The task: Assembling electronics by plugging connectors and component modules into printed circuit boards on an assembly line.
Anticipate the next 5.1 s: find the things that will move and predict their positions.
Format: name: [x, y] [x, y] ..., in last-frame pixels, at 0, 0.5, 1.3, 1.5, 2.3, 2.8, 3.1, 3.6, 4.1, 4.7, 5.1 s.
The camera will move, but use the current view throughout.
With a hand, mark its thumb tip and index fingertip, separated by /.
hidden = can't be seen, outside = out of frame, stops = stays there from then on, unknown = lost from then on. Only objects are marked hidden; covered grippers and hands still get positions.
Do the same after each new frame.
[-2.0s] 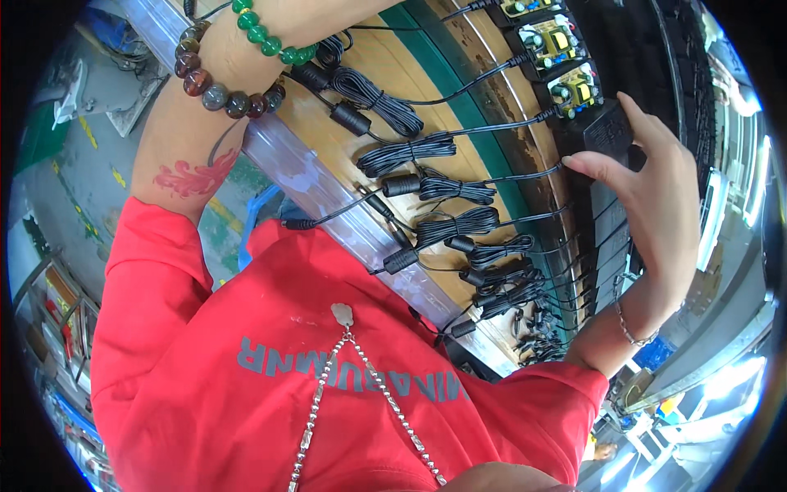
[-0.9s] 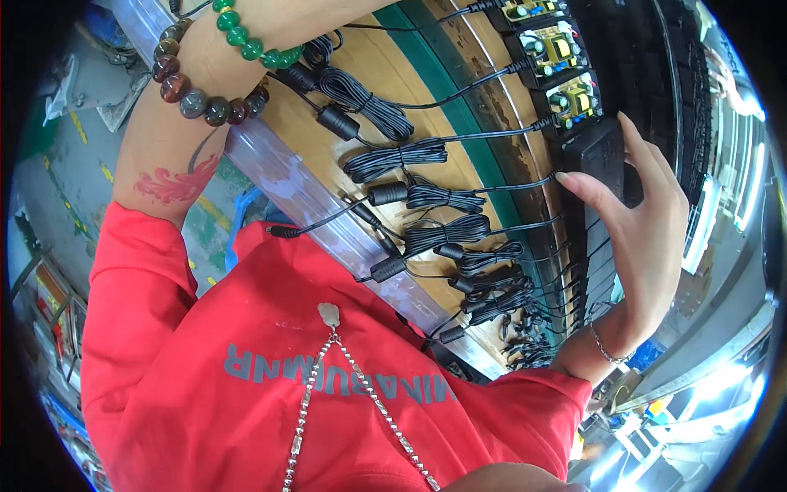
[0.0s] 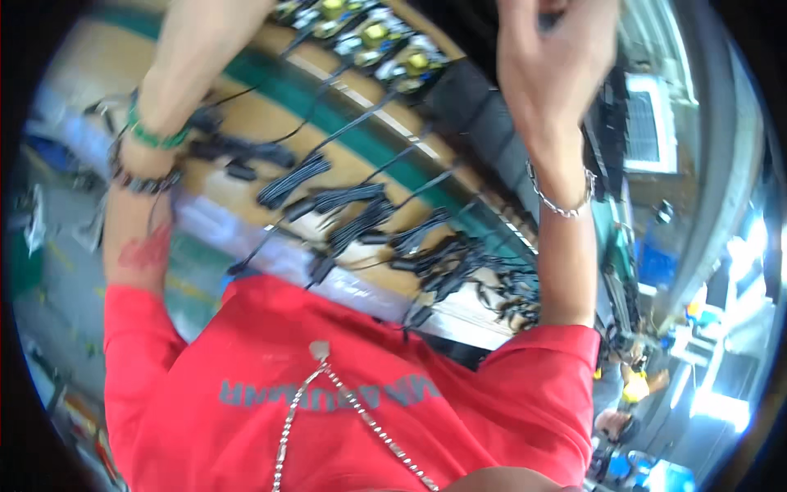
black plastic adapter cover: hidden [618, 185] [497, 137] [482, 121] [476, 124] [471, 145] stops
black plastic adapter cover: hidden hidden hidden hidden hidden hidden [602, 190] [604, 185] [454, 107] [441, 117] [441, 117]
left hand: outside outside [350, 13]/[343, 13] [353, 14]/[346, 16] [349, 15]/[341, 13] [328, 35]/[330, 28] [339, 45]/[345, 34] [340, 43]/[351, 26] [343, 32]/[332, 34] [346, 36]/[333, 35] [331, 39]/[345, 29]
right hand: outside [613, 175]/[628, 165] [537, 125]/[529, 107] [514, 117]/[528, 89] [484, 160]/[494, 91] [594, 58]/[607, 49] [603, 191]/[620, 174] [603, 221]/[617, 196] [447, 135]/[495, 129] [467, 105]/[499, 97] [490, 4]/outside

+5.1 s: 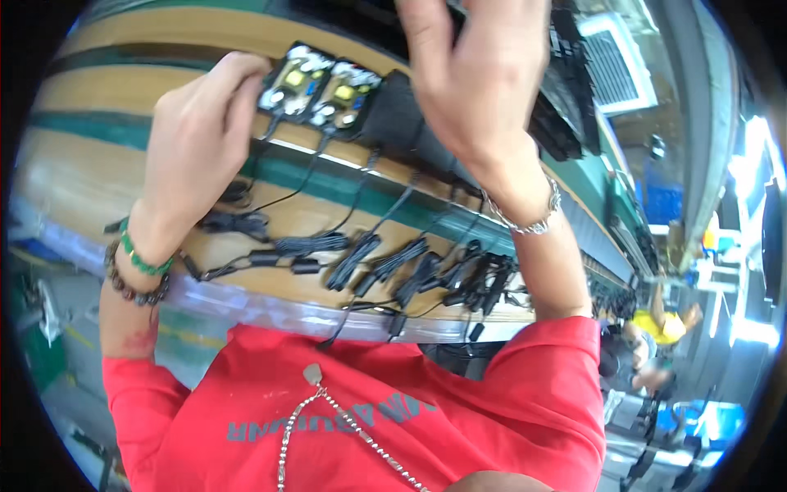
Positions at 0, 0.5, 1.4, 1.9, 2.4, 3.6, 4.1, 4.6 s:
black plastic adapter cover: hidden [617, 126] [357, 95] [327, 103] [323, 108] [326, 122] stops
black plastic adapter cover: hidden hidden hidden hidden hidden hidden outside [338, 63]
left hand: [254, 79]/[265, 64] [269, 80]/[273, 69] [268, 98]/[258, 88] [264, 103]/[255, 90] [266, 105]/[258, 90] [236, 84]/[241, 59] [235, 67]/[239, 49] [232, 75]/[220, 63]
right hand: outside [607, 122]/[637, 122] [375, 59]/[408, 25] [356, 116]/[396, 36] [351, 119]/[383, 43] outside outside [348, 32]/[358, 22]

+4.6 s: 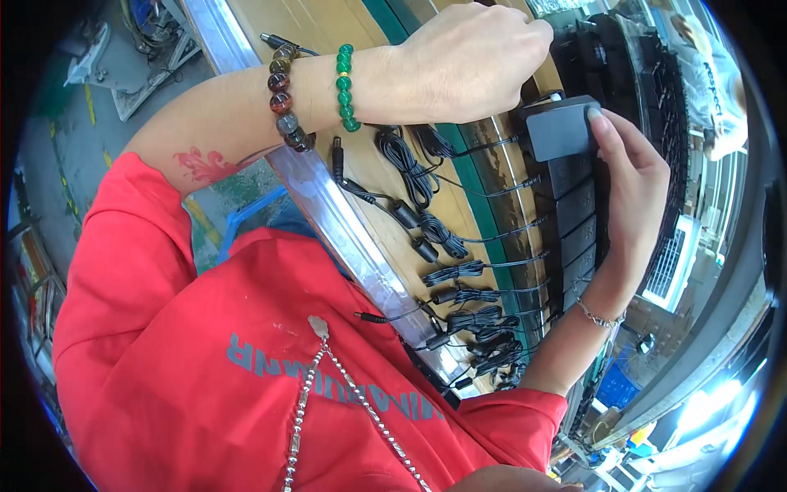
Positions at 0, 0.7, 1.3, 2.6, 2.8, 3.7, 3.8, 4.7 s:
black plastic adapter cover: [562, 129] [560, 129] [557, 125] [538, 133] stops
open adapter with circuit board and cable: hidden [500, 11] [500, 11] [500, 11] [512, 55] [512, 131] [511, 134] [494, 131]
left hand: [511, 61]/[513, 44] [525, 88]/[533, 83] [526, 99]/[531, 85] outside [441, 23]/[431, 9] [495, 121]/[468, 147] [495, 137]/[465, 160] [476, 127]/[454, 163]
right hand: [591, 123]/[590, 116] [544, 143]/[581, 113] [544, 139]/[581, 107] [550, 92]/[571, 84] [538, 40]/[549, 45] [517, 112]/[523, 113] [516, 115]/[525, 116] [499, 111]/[514, 104]

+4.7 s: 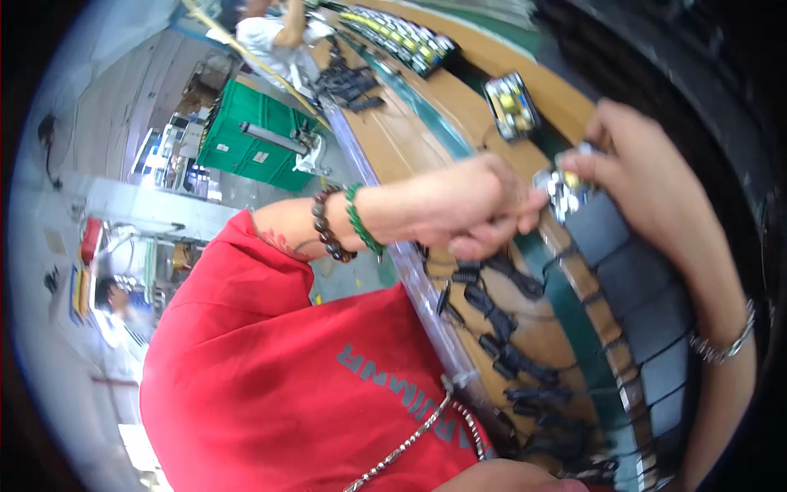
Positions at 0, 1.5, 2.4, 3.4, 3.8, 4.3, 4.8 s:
open adapter with circuit board and cable: [566, 184] [575, 182] [581, 189] [576, 204] stops
open adapter with circuit board and cable: [512, 105] [512, 105] [545, 132] [558, 151] stops
left hand: [546, 187]/[526, 227] [554, 197]/[510, 233] [506, 179]/[515, 124] [522, 154]/[521, 199] [520, 167]/[525, 209] [514, 162]/[526, 193] [515, 183]/[494, 184]
right hand: [566, 162]/[595, 149] [570, 159]/[594, 160] [588, 173]/[606, 157] [581, 175]/[559, 132] [570, 166]/[548, 125] [571, 174]/[547, 126] [566, 176]/[547, 130]

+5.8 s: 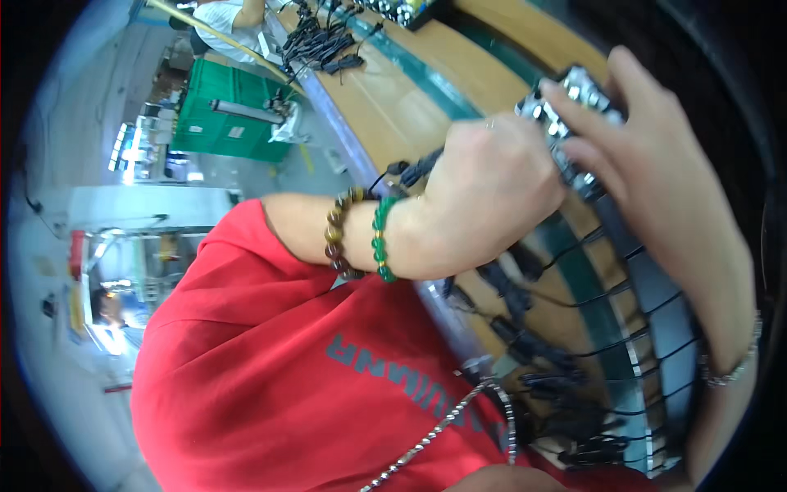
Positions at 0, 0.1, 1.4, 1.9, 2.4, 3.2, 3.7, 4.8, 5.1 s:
open adapter with circuit board and cable: [563, 108] [555, 112] [572, 133] [564, 84] [445, 43] stops
open adapter with circuit board and cable: [404, 17] [404, 17] [404, 17] [404, 17] [407, 14] [405, 10] [423, 13] [423, 27] [423, 27]
open adapter with circuit board and cable: hidden hidden [396, 1] [396, 1] [396, 1] [396, 1] [396, 1] [412, 9] [416, 9]
left hand: [498, 172]/[500, 156] [494, 173]/[500, 143] outside outside [386, 22]/[392, 16] [401, 34]/[415, 65] [421, 37]/[406, 71] [393, 39]/[387, 34] [395, 32]/[414, 56]
right hand: [577, 149]/[555, 93] [577, 150]/[555, 93] [603, 179]/[581, 117] [605, 110]/[572, 61] [473, 33]/[457, 2] [470, 30]/[447, 7] [479, 45]/[464, 22] [441, 18]/outside [446, 21]/[436, 2]

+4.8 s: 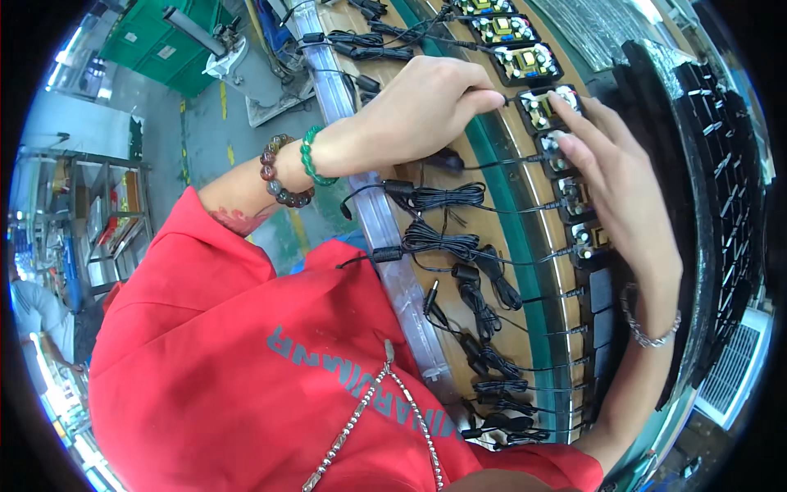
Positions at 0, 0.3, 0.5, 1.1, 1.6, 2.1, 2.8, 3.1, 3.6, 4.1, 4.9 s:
open adapter with circuit board and cable: [526, 63] [526, 63] [526, 63] [526, 63] [526, 63] [535, 76] [532, 78] [515, 82] [522, 74] stops
open adapter with circuit board and cable: [502, 30] [502, 30] [502, 30] [502, 30] [502, 30] [502, 30] [502, 30] [499, 29] [494, 28] [489, 27] [520, 60]
left hand: [495, 104]/[484, 86] [510, 105]/[498, 131] [512, 98]/[502, 127] [517, 108]/[481, 126] [451, 48]/[449, 33] [482, 78]/[475, 70] [510, 73]/[485, 98] [490, 69]/[471, 91] [507, 72]/[479, 86] [443, 22]/[419, 10] [448, 34]/[450, 20]
right hand: [567, 139]/[560, 97] [563, 139]/[558, 101] [560, 138]/[557, 99] [556, 140]/[552, 101] [562, 129]/[552, 95] [551, 96]/[541, 65] [545, 95]/[538, 61] [526, 89]/[525, 73] [543, 96]/[531, 60] [545, 30]/[562, 18] [517, 47]/[556, 59]

